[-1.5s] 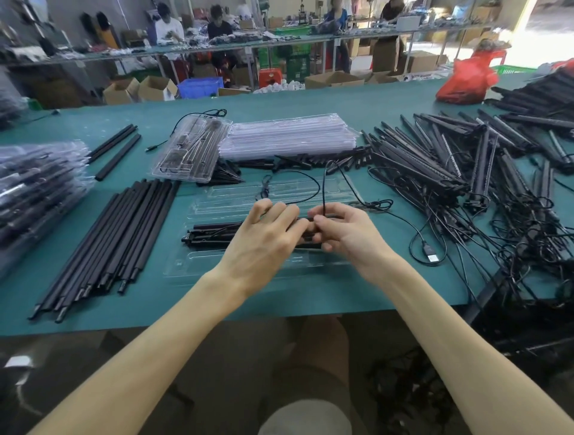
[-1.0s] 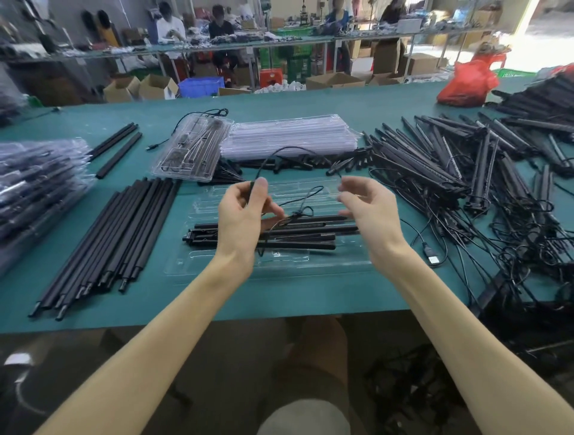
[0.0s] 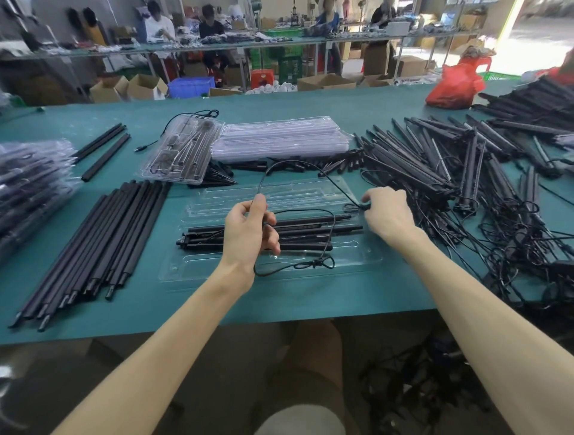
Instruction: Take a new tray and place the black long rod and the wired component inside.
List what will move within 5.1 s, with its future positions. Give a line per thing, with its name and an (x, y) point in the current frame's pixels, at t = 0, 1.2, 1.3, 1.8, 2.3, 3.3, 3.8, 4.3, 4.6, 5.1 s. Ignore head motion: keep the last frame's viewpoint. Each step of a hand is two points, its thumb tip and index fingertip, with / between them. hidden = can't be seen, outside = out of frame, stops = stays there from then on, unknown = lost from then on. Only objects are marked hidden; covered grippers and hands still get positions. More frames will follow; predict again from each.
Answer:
black wired component with USB cable and inline controller: (309, 224) (274, 233) (275, 229) (267, 216) (254, 237) (275, 253) (279, 264) (280, 264) (279, 264) (273, 264)
left hand: (262, 195)/(265, 210) (259, 226)/(274, 231) (262, 214)/(272, 226) (251, 210)/(258, 219) (239, 228)/(236, 243) (280, 267)/(271, 249) (276, 266)/(273, 259) (277, 267)/(272, 260) (273, 265)/(273, 262) (238, 222)/(242, 213)
right hand: (378, 208)/(368, 201) (240, 194)/(212, 189) (256, 180)/(238, 175) (298, 227)/(294, 217) (300, 234)/(299, 237) (320, 244)/(324, 251) (317, 273)/(319, 265) (325, 260)/(314, 261) (329, 260)/(317, 261) (361, 223)/(367, 208)

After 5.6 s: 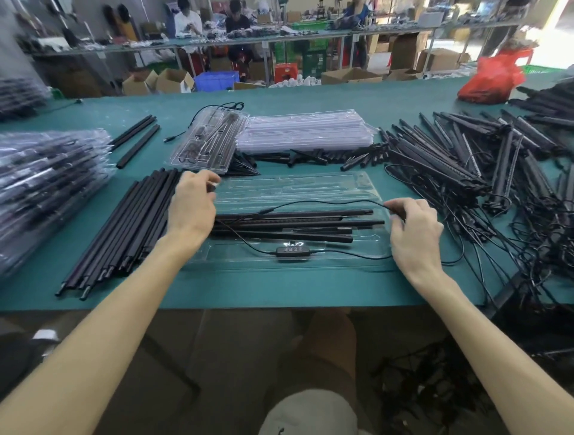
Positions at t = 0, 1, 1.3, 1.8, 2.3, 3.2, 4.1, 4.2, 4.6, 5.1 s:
black wired component with USB cable and inline controller: (292, 252) (292, 251) (294, 251) (291, 239) (296, 238) (292, 252) (299, 239) stops
left hand: (209, 194)/(217, 179) (281, 221)/(288, 219) (295, 226)/(300, 227) (356, 255)/(347, 232) (355, 235)/(346, 228) (264, 226)/(269, 224) (358, 247)/(354, 229) (358, 257)/(355, 233) (361, 253)/(356, 236) (354, 245)/(354, 234)
right hand: (398, 216)/(387, 206) (416, 210)/(403, 206) (400, 212)/(389, 208) (383, 209)/(373, 213) (386, 205)/(376, 212) (403, 208)/(390, 214) (383, 208)/(374, 216) (379, 210)/(373, 218) (376, 208)/(364, 218) (368, 213)/(360, 222)

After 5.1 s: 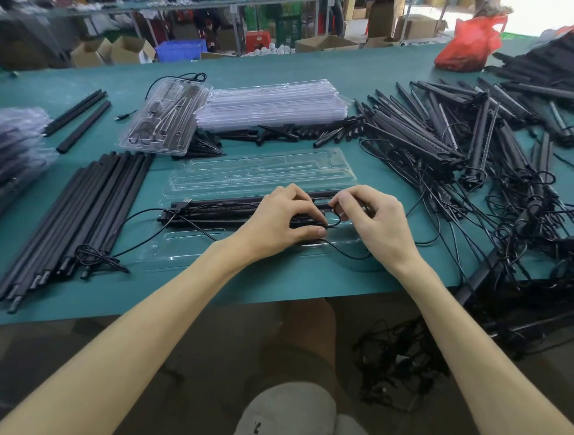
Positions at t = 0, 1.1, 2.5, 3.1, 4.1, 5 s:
left hand: (327, 229)/(327, 218) (325, 226)/(324, 220) (319, 229)/(319, 221) (318, 197)/(321, 220) (323, 228)/(322, 220) (323, 228)/(323, 220)
right hand: (341, 194)/(333, 205) (341, 243)/(358, 183) (323, 249)/(308, 225) (334, 217)/(323, 214) (336, 221)/(342, 218) (334, 229)/(340, 231)

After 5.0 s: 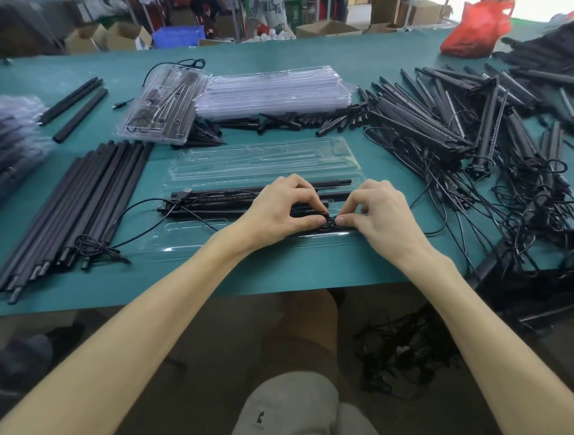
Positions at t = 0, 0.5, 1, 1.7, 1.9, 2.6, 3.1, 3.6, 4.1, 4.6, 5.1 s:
black wired component with USB cable and inline controller: (267, 216) (265, 217) (264, 228) (265, 231) (264, 231) (269, 229) (272, 226) (271, 226) (272, 227) (265, 230) (264, 230)
left hand: (326, 218)/(326, 210) (326, 217)/(325, 210) (276, 184)/(286, 177) (238, 203)/(242, 199) (241, 204)/(246, 201) (270, 201)/(273, 203) (287, 210)/(279, 212) (309, 231)/(286, 208) (327, 228)/(292, 212) (261, 205)/(262, 198) (150, 192)/(149, 186)
right hand: (337, 219)/(344, 221) (331, 220)/(347, 223) (320, 240)/(332, 207) (322, 240)/(331, 207) (324, 239)/(334, 207) (322, 241)/(344, 209) (325, 238)/(350, 232) (326, 240)/(348, 229) (330, 238)/(347, 222) (327, 235)/(325, 207) (327, 236)/(324, 207)

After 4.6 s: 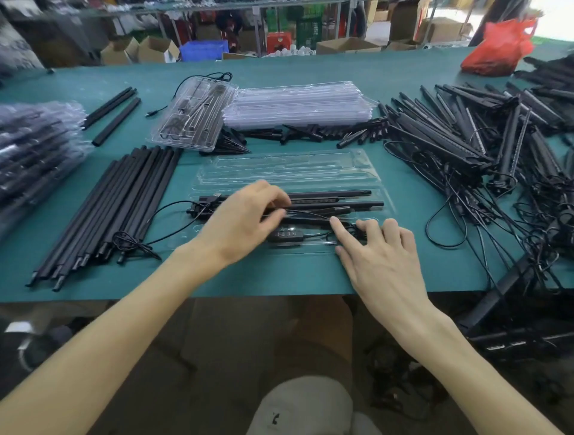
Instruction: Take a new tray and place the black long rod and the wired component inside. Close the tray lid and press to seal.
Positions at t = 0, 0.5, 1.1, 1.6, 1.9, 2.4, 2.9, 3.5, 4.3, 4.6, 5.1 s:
clear plastic clamshell tray: (285, 201) (285, 201) (285, 201) (285, 201) (285, 201) (285, 201) (285, 201) (285, 201) (283, 192) (281, 184) (292, 207)
left hand: (284, 210)/(285, 204) (181, 194)/(180, 188) (223, 191)/(226, 187) (273, 218)/(271, 205) (288, 225)/(293, 208) (300, 224)/(299, 210) (282, 166)/(283, 167) (294, 156)/(280, 147) (287, 126)/(281, 103) (289, 120)/(284, 120) (300, 212)/(294, 185)
right hand: (346, 242)/(344, 215) (346, 243)/(344, 215) (345, 245)/(344, 216) (344, 245)/(342, 217) (343, 245)/(342, 215) (342, 243)/(339, 213) (348, 256)/(336, 215) (330, 249)/(335, 217) (332, 244)/(336, 213) (327, 240)/(333, 207) (323, 242)/(337, 210)

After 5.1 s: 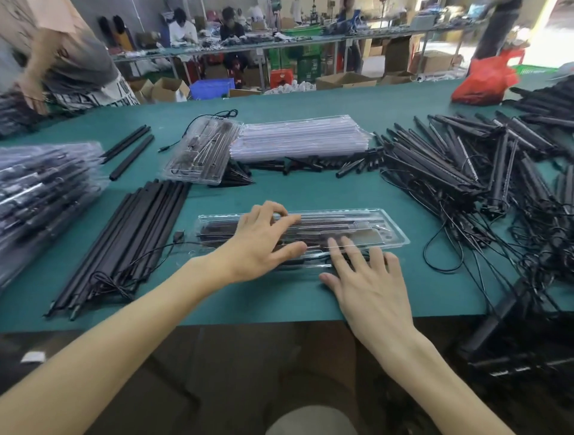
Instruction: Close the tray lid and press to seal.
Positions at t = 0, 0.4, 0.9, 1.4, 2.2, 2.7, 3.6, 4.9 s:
right hand: (326, 271)/(339, 239) (338, 284)/(356, 247) (369, 290)/(362, 266) (394, 252)/(401, 239) (382, 244)/(383, 252) (382, 249)/(384, 257) stops

